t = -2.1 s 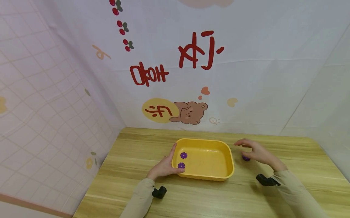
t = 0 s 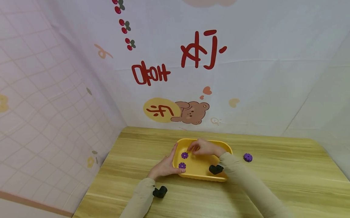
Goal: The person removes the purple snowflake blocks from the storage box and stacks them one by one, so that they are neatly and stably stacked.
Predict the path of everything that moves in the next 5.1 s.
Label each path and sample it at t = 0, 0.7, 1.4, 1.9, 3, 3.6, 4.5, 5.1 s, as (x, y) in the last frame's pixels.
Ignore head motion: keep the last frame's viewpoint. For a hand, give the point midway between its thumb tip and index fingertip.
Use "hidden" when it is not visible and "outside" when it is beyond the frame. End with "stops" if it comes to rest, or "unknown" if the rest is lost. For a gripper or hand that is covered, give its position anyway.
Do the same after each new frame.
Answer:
purple snowflake block: (184, 156) (184, 155) (186, 157) (188, 157) (203, 148) (218, 145) (241, 150) (248, 156)
right hand: (191, 154) (184, 158) (184, 161) (186, 160) (203, 150) (218, 147) (241, 152) (247, 157)

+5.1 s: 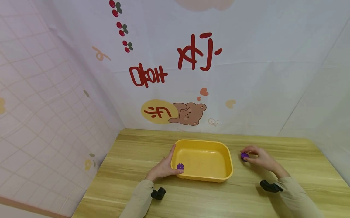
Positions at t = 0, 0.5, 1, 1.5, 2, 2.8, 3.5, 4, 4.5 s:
right hand: (244, 157) (245, 157) (244, 158) (244, 158) (242, 151) (218, 141) (197, 145) (191, 154) (186, 159)

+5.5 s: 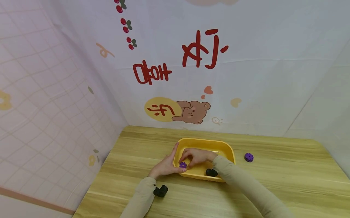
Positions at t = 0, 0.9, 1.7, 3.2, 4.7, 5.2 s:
purple snowflake block: (183, 165) (184, 163) (190, 152) (219, 148) (246, 153) (250, 154)
right hand: (184, 168) (185, 165) (191, 154) (221, 150) (248, 154) (254, 156)

